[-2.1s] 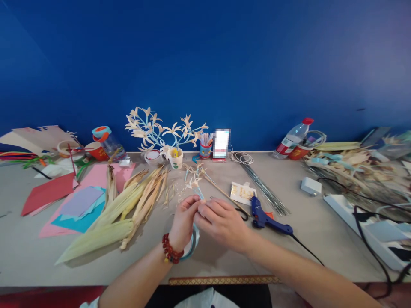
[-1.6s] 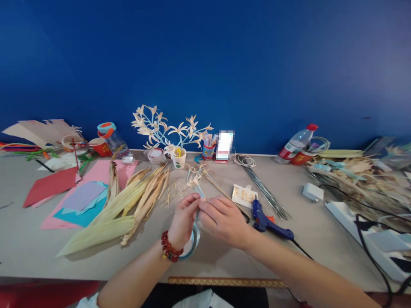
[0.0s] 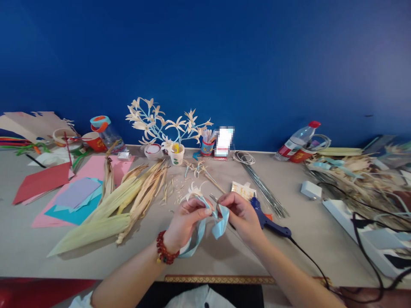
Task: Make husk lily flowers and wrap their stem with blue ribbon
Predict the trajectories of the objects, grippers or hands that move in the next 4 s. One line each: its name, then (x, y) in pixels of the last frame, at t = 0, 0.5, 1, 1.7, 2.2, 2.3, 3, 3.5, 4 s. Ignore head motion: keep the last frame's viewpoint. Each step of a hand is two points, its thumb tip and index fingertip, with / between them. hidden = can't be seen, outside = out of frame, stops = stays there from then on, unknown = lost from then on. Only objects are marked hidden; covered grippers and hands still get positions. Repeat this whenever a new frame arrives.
husk lily sprig with blue-wrapped stem: (198, 197) (201, 200) (198, 194) (171, 172) (180, 176) (181, 178) (180, 187) (183, 191) (183, 191)
light blue ribbon on white spool: (200, 233) (202, 235) (193, 241) (191, 236) (195, 234) stops
left hand: (212, 210)/(210, 210) (215, 212)/(216, 215) (209, 207)/(206, 208) (181, 185)/(180, 183) (191, 188)/(188, 188) (193, 190)/(190, 190) (197, 195)/(192, 194) (199, 200)/(195, 197) (199, 199)/(196, 197)
right hand: (219, 207)/(223, 208) (216, 210)/(220, 211) (224, 200)/(221, 208) (243, 232)/(223, 214) (215, 216)/(210, 206) (204, 217)/(202, 205) (200, 218)/(202, 212) (209, 216)/(203, 216) (215, 216)/(209, 218)

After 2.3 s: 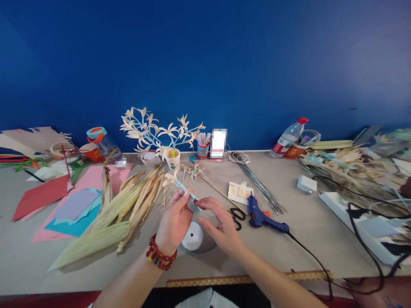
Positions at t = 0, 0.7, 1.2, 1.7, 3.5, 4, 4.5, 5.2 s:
husk lily sprig with blue-wrapped stem: (177, 182) (176, 190) (178, 194) (179, 195) (188, 201) (169, 196) (131, 176) (182, 186)
light blue ribbon on white spool: (193, 236) (192, 239) (194, 238) (193, 237) (197, 236) (196, 237) (206, 229) (208, 231)
left hand: (189, 193)/(186, 193) (192, 197)/(188, 197) (195, 201)/(191, 200) (194, 201)/(191, 199) (203, 212)/(203, 217) (185, 204)/(185, 205) (154, 185)/(152, 184) (198, 196)/(193, 195)
right hand: (201, 218)/(198, 206) (196, 220)/(198, 214) (205, 217)/(198, 217) (211, 216)/(204, 218) (218, 201)/(213, 222) (223, 238)/(205, 219) (219, 207)/(213, 200) (211, 212)/(207, 203)

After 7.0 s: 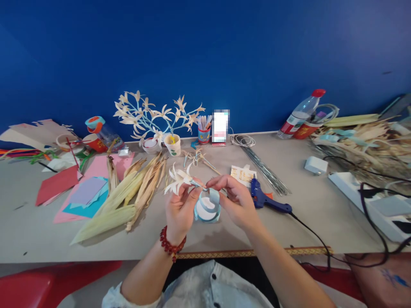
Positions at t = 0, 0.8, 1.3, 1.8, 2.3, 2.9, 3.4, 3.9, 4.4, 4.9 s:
husk lily sprig with blue-wrapped stem: (184, 180) (190, 169) (188, 171) (188, 180) (190, 176) (183, 185) (183, 180) (182, 175) (149, 185) (163, 179)
left hand: (200, 187)/(201, 188) (203, 185)/(200, 186) (202, 188)/(200, 188) (204, 195)/(206, 199) (208, 193)/(203, 186) (203, 192)/(207, 190) (205, 192)/(207, 193) (199, 189)/(201, 189) (178, 187)/(180, 189) (183, 192)/(186, 194)
right hand: (213, 190)/(216, 194) (217, 200)/(212, 204) (219, 196)/(218, 199) (217, 201)/(221, 199) (216, 193)/(222, 196) (214, 195)/(220, 197) (211, 197)/(216, 195) (208, 192)/(208, 193) (213, 252)/(203, 242) (210, 162)/(212, 164)

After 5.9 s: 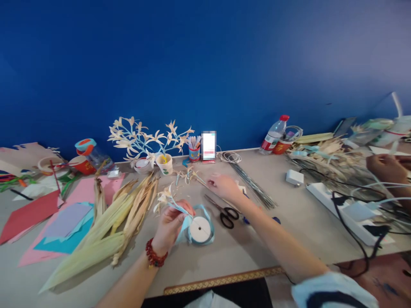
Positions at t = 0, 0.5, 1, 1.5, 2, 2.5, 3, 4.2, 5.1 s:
husk lily sprig with blue-wrapped stem: (169, 201) (173, 196) (175, 195) (174, 195) (175, 195) (176, 194) (175, 192) (166, 200) (168, 202)
small single husk lily: hidden (199, 182) (186, 186) (187, 185) (186, 186) (186, 187) (182, 186) (180, 190) (180, 191)
left hand: (188, 214)/(190, 215) (190, 213)/(193, 215) (191, 212)/(192, 208) (191, 211)/(191, 209) (191, 212)/(190, 211) (191, 214)/(189, 213) (190, 213)/(190, 208) (185, 209)/(185, 207) (188, 211)/(187, 210)

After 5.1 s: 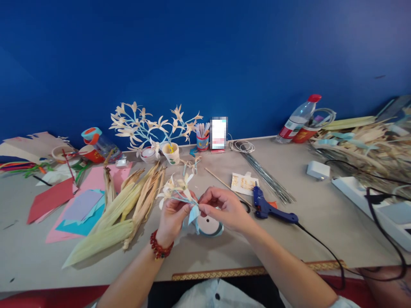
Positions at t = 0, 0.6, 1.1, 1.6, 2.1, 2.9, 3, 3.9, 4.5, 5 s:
blue hot glue gun: (269, 210) (269, 210) (269, 210) (269, 210) (269, 210) (269, 210) (269, 210) (273, 194) (272, 190) (270, 198)
husk lily sprig with blue-wrapped stem: (173, 194) (175, 197) (174, 202) (173, 204) (174, 201) (172, 202) (170, 202) (173, 203) (173, 202) (223, 171)
small single husk lily: (186, 185) (185, 188) (180, 193) (178, 195) (178, 192) (178, 192) (177, 193) (178, 194) (180, 193) (231, 168)
left hand: (195, 204)/(194, 203) (196, 211)/(195, 209) (196, 214)/(198, 212) (197, 215)/(197, 215) (196, 213)/(197, 213) (195, 209)/(195, 209) (195, 210)/(196, 210) (197, 211)/(197, 210) (198, 210)/(199, 210) (243, 183)/(236, 181)
right hand: (198, 206)/(204, 209) (202, 212)/(206, 210) (201, 215)/(208, 213) (202, 215)/(208, 214) (203, 213)/(207, 214) (205, 217)/(199, 217) (209, 221)/(205, 210) (282, 203)/(270, 195) (279, 198)/(272, 192) (283, 206)/(275, 198)

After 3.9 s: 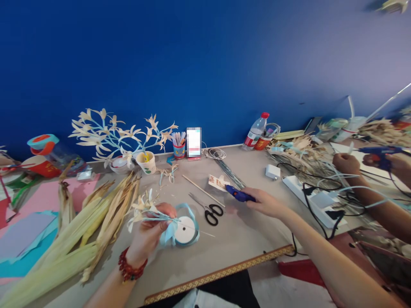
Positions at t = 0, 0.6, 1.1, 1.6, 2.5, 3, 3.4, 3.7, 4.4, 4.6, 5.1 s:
blue hot glue gun: (240, 195) (239, 192) (239, 199) (241, 196) (242, 226) (235, 229) (233, 227) (232, 226) stops
husk lily sprig with blue-wrapped stem: (145, 215) (146, 214) (197, 178) (209, 179) (168, 204) (165, 210) (163, 210) stops
small single husk lily: (152, 204) (153, 203) (204, 174) (214, 175) (173, 195) (170, 202) (168, 201) stops
left hand: (171, 220)/(171, 219) (172, 219)/(173, 218) (214, 188)/(209, 186) (223, 188)/(217, 188) (191, 212)/(191, 211) (188, 217)/(189, 217) stops
right hand: (247, 202)/(238, 197) (245, 198)/(240, 193) (249, 205)/(243, 199) (248, 202)/(244, 197) (241, 240)/(232, 224) (232, 241)/(231, 239) (231, 240)/(229, 239) (230, 239)/(228, 238) (228, 238)/(226, 237) (229, 238)/(227, 237) (227, 239)/(227, 241)

